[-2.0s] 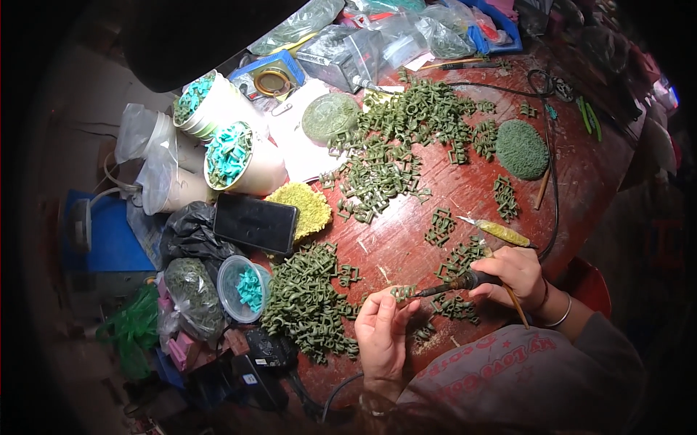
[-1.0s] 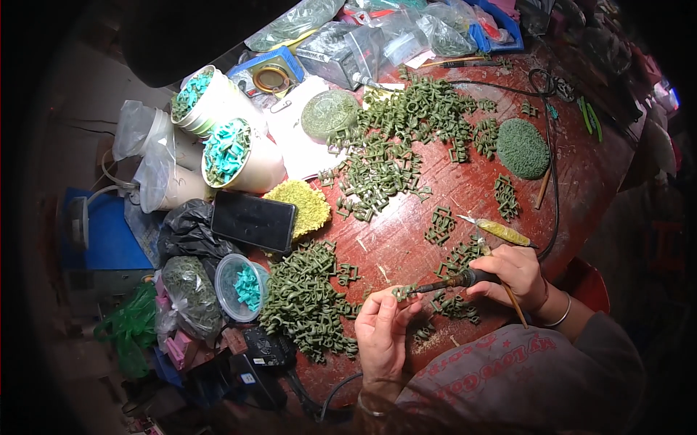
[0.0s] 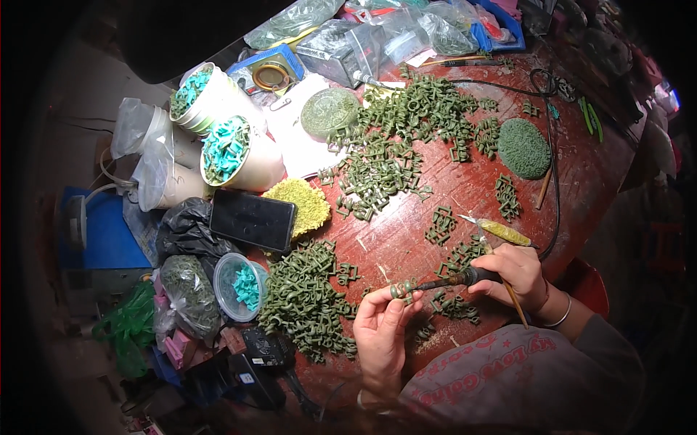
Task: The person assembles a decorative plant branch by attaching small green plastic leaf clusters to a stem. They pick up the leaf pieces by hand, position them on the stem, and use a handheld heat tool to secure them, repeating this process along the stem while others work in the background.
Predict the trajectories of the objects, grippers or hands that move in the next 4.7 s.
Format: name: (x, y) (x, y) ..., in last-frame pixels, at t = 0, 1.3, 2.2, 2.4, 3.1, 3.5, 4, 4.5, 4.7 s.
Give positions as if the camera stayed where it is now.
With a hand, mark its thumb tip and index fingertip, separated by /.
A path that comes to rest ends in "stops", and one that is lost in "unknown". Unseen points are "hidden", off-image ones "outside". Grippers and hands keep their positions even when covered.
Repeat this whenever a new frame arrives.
black soldering iron: (457, 278) (469, 266) (470, 266) (466, 257) (435, 284) (429, 289) (465, 278) stops
wooden-handled craft knife: (509, 288) (516, 278) (516, 278) (511, 274) (492, 291) (478, 297) (510, 283) stops
small green plastic piece: (401, 289) (370, 297) stops
small green plastic piece: hidden hidden hidden hidden (425, 298) (431, 299) (411, 295) (405, 291) (404, 291)
left hand: (393, 300)/(395, 291) (443, 314)/(436, 301) (444, 304)/(437, 298) (438, 300)/(431, 293) (424, 299)/(419, 291) (436, 310)/(427, 288) (422, 303)/(409, 276) (413, 299)/(399, 272) (411, 299)/(399, 273)
right hand: (471, 290)/(481, 266) (480, 283)/(488, 254) (480, 280)/(490, 254) (475, 272)/(486, 249) (457, 305)/(455, 277) (454, 298)/(445, 279) (473, 291)/(479, 263) stops

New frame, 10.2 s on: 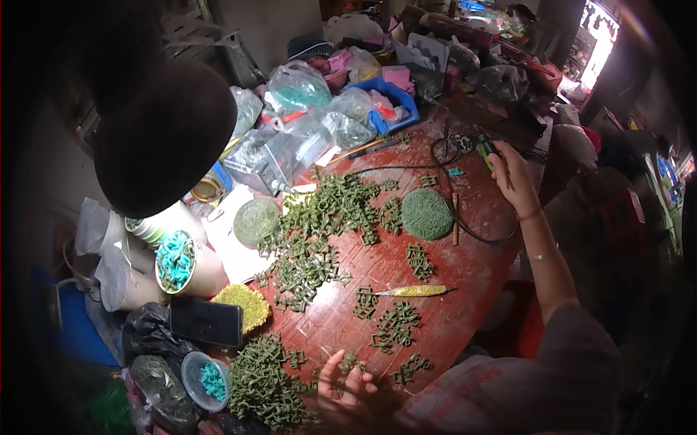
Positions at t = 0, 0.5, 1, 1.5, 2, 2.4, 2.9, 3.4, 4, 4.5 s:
black soldering iron: (487, 145) (477, 153) (471, 160) stops
wooden-handled craft knife: (506, 174) (473, 231) (399, 328) (415, 350) (413, 363) (414, 365) (415, 331) (416, 329) (413, 330) (414, 315)
small green plastic piece: (350, 362) (356, 360) (358, 356) (357, 355) (356, 358) (355, 357) (353, 358) (353, 359) (359, 358) (369, 360)
left hand: (356, 368)/(340, 352) (358, 367)/(347, 349) (354, 365)/(354, 350) (344, 365)/(346, 357) (345, 369)/(346, 361) (345, 368)/(348, 361) (341, 367)/(343, 361) (338, 367)/(342, 363) (356, 367)/(348, 360) (377, 371)/(354, 359)
right hand: (490, 158)/(489, 150) (480, 163)/(483, 160) (384, 336)/(360, 321) (379, 357)/(366, 353) (380, 372)/(363, 364) (381, 375)/(362, 365) (381, 342)/(370, 339) (386, 342)/(372, 344) (385, 350)/(374, 350) (384, 344)/(380, 344)

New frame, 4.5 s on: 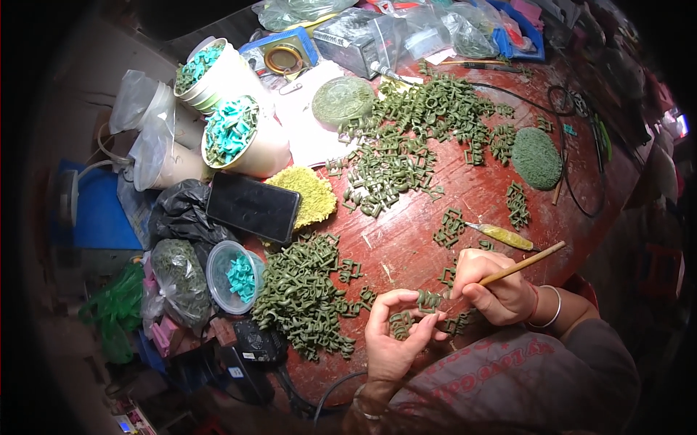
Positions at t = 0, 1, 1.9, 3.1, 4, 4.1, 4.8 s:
black soldering iron: (594, 126) (594, 126) (594, 126) (594, 126) (609, 130) (566, 169) (475, 285)
wooden-handled craft knife: (507, 271) (506, 272) (509, 283) (519, 257) (606, 168) (588, 203) (519, 292)
small green plastic piece: (401, 324) (406, 328) (406, 326) hidden (429, 304) (414, 299) (408, 293)
left hand: (432, 316)/(412, 294) (436, 320)/(423, 296) (433, 318)/(421, 296) (430, 343)/(435, 323) (420, 310)/(412, 302) (410, 307)/(400, 299) (405, 299)/(401, 280)
right hand: (463, 292)/(456, 291) (463, 296)/(462, 298) (462, 298)/(460, 295) (475, 269)/(473, 269) (597, 140)/(602, 141) (572, 173)/(580, 169) (489, 292)/(499, 270)

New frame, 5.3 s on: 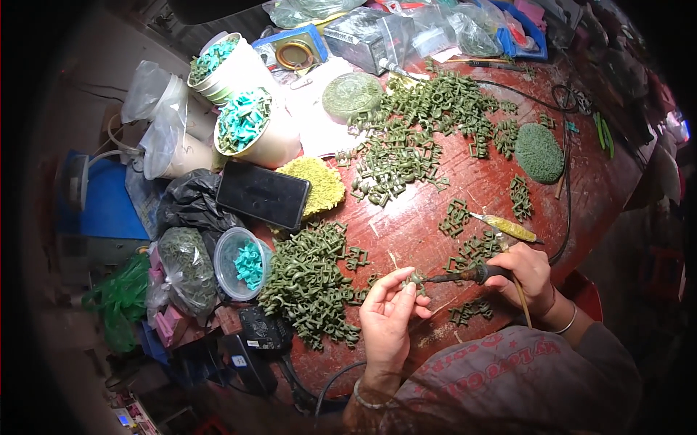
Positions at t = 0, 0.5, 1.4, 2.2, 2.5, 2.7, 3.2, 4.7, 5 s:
black soldering iron: (472, 275) (471, 275) (493, 261) (526, 240) (472, 270) stops
wooden-handled craft knife: (517, 286) (517, 286) (532, 274) (557, 261) (519, 282) stops
left hand: (411, 286)/(408, 269) (410, 286)/(408, 269) (408, 283)/(404, 265) (400, 282)/(410, 270) (395, 283)/(407, 272) (393, 282)/(408, 274) unknown
right hand: (485, 281)/(495, 264) (485, 282)/(494, 264) (502, 271)/(513, 249) (532, 249)/(541, 233) (484, 280)/(495, 259) stops

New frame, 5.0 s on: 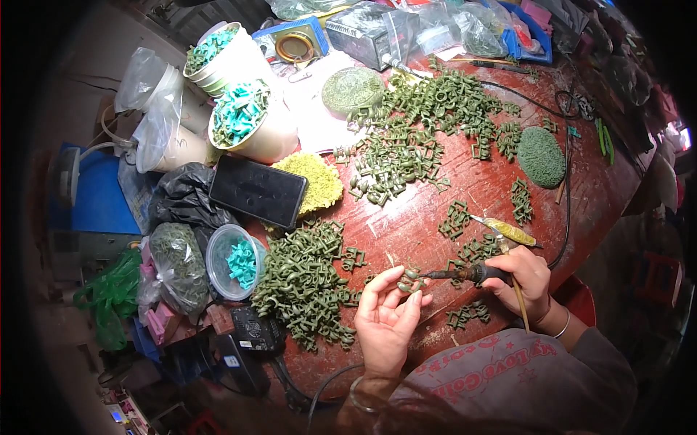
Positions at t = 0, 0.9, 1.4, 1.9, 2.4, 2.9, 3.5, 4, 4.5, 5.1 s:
black soldering iron: (469, 274) (469, 276) (469, 273) (605, 142) (573, 172) (494, 257) (496, 251) (484, 268) (472, 280) (471, 275)
wooden-handled craft knife: (517, 285) (515, 286) (516, 284) (613, 174) (592, 207) (537, 280) (529, 270) (523, 279) (514, 287) (513, 283)
small green plastic piece: (411, 281) (409, 280) (409, 279) (408, 290) (402, 297) hidden hidden hidden hidden hidden
small green plastic piece: hidden hidden hidden hidden hidden hidden (420, 286) (403, 280) (407, 279) (412, 282)
right hand: (483, 283)/(492, 263) (480, 286)/(491, 265) (481, 283)/(492, 262) (603, 161)/(605, 150) (576, 182)/(587, 175) (519, 272)/(523, 249) (506, 259)/(515, 242) (490, 284)/(503, 254) (481, 293)/(492, 266) (482, 285)/(493, 263)

